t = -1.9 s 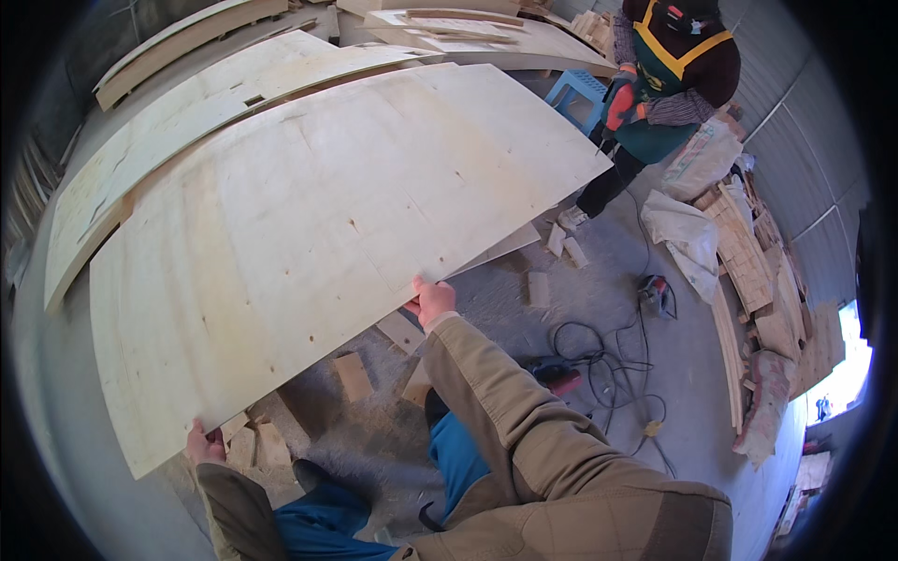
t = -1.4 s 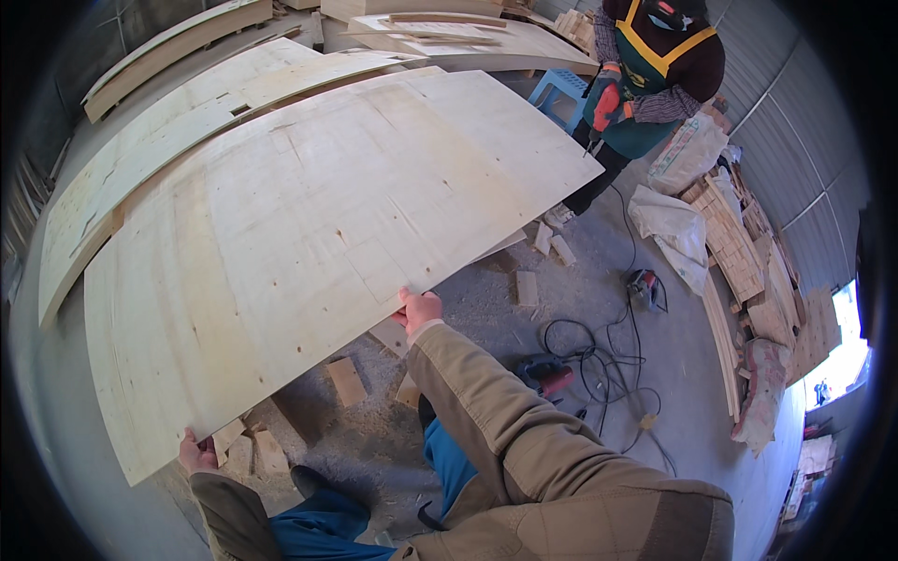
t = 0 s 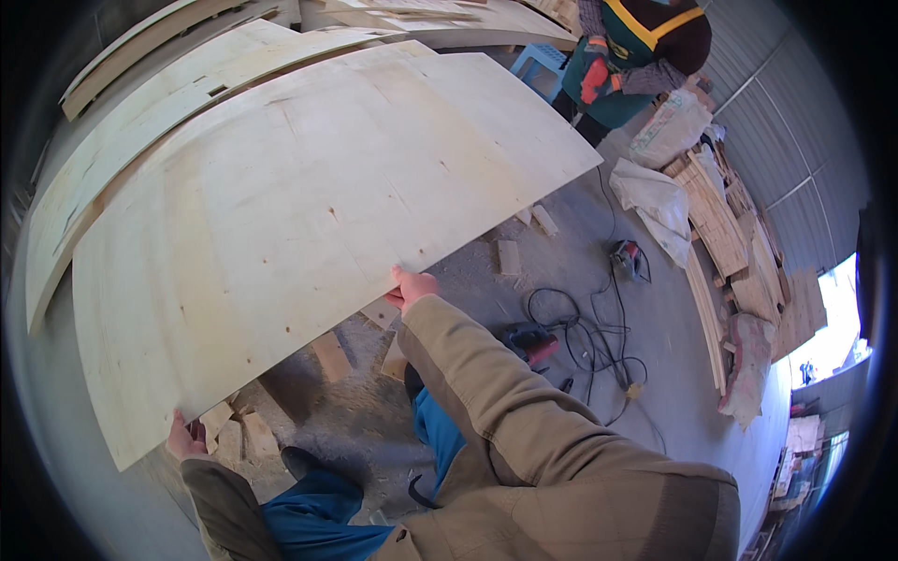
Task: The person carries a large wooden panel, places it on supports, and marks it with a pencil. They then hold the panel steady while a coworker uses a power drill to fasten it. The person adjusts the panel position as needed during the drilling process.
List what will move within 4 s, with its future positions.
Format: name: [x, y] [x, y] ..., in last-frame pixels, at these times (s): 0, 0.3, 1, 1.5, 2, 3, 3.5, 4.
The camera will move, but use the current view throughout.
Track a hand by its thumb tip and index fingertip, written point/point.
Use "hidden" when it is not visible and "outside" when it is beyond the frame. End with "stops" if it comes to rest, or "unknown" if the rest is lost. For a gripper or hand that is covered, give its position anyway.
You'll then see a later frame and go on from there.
left hand: [172, 407]/[179, 409] [203, 399]/[157, 385] [211, 398]/[187, 367] [217, 396]/[189, 367] [211, 396]/[189, 367] [210, 393]/[189, 367] unknown
right hand: [397, 265]/[395, 271] [402, 252]/[399, 261] stops

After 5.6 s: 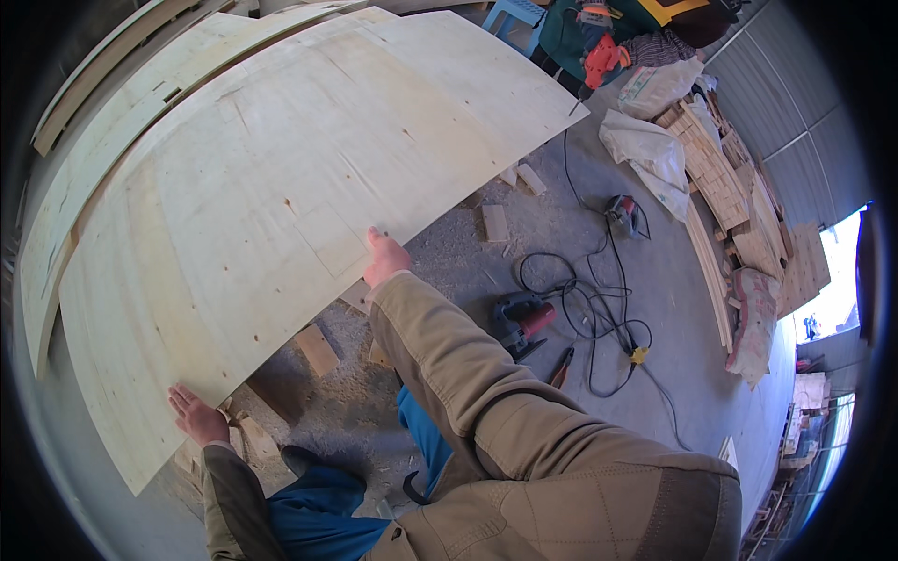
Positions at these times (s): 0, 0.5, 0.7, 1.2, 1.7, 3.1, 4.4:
right hand: [374, 227]/[373, 242] [373, 227]/[373, 240] [373, 227]/[373, 240] [372, 228]/[373, 240] [377, 227]/[374, 240] [399, 217]/[391, 217] [401, 213]/[394, 218]

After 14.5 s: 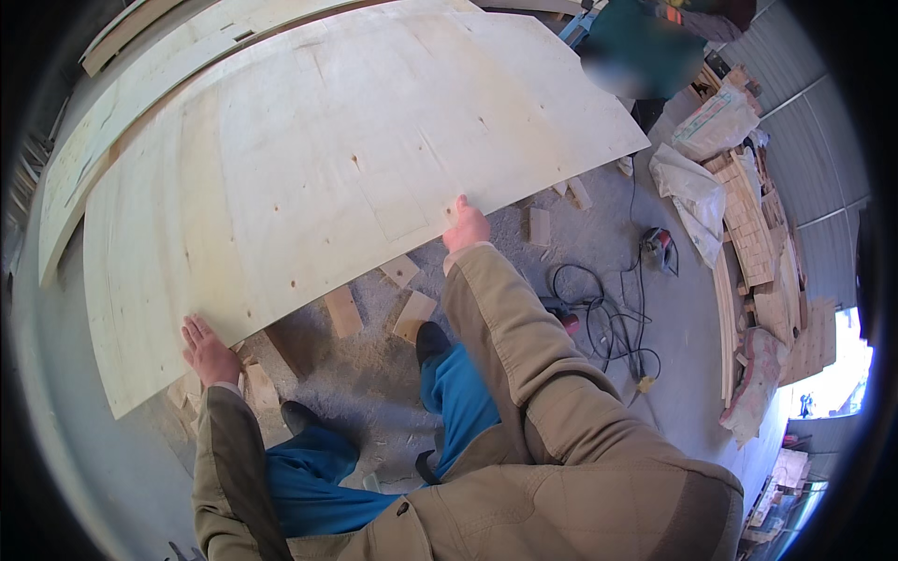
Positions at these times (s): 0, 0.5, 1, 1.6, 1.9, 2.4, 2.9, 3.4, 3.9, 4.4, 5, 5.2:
large pale plywood panel: [328, 158] [314, 172] [253, 214] [240, 223] [257, 226] [277, 246] [296, 241] [298, 236] [282, 231] [276, 240] [284, 228] [289, 232]
left hand: [215, 345]/[192, 315] [230, 350]/[212, 321] [234, 347]/[194, 335] [148, 360]/[154, 357] [125, 357]/[129, 355] [194, 391]/[196, 388] [232, 398]/[240, 389] [233, 394]/[245, 385] [232, 389]/[244, 381] [233, 388]/[244, 383] [223, 395]/[235, 388] [201, 401]/[212, 392]
right hand: [453, 208]/[457, 205] [468, 217]/[472, 207] [455, 209]/[454, 204] [494, 162]/[484, 160] [508, 147]/[498, 143] [492, 233]/[492, 222] [473, 259]/[456, 256] [433, 298]/[415, 296] [343, 344]/[342, 346] [405, 297]/[403, 303] [402, 277]/[399, 273] [411, 270]/[406, 268]

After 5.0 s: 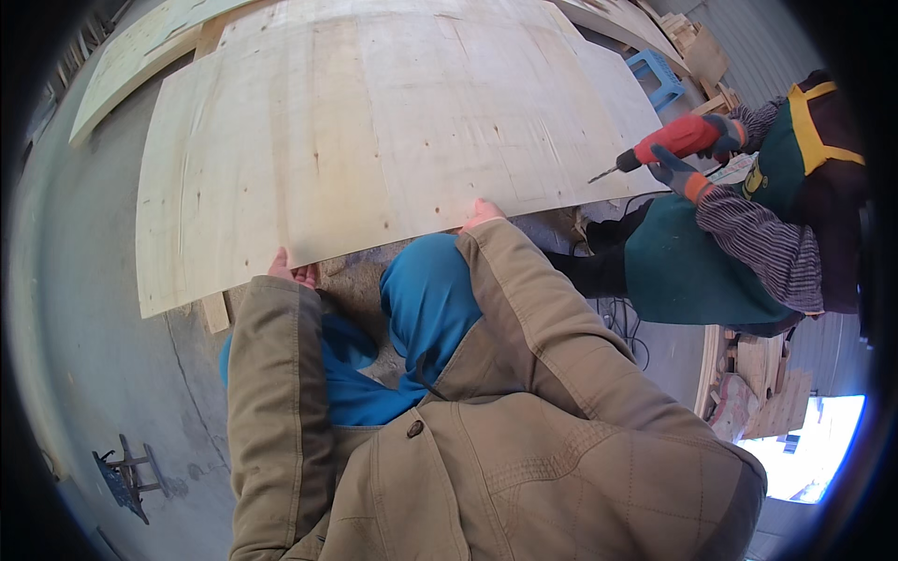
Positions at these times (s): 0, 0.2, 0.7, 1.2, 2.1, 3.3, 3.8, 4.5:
left hand: [276, 249]/[289, 247] [247, 250]/[260, 247] [211, 260]/[229, 254] [191, 270]/[204, 267] stops
right hand: [465, 203]/[461, 201] [472, 201]/[465, 200] [489, 200]/[474, 198] [492, 194]/[481, 198] [488, 194]/[477, 201] [488, 194]/[475, 197] [490, 193]/[480, 196] [492, 193]/[482, 192]

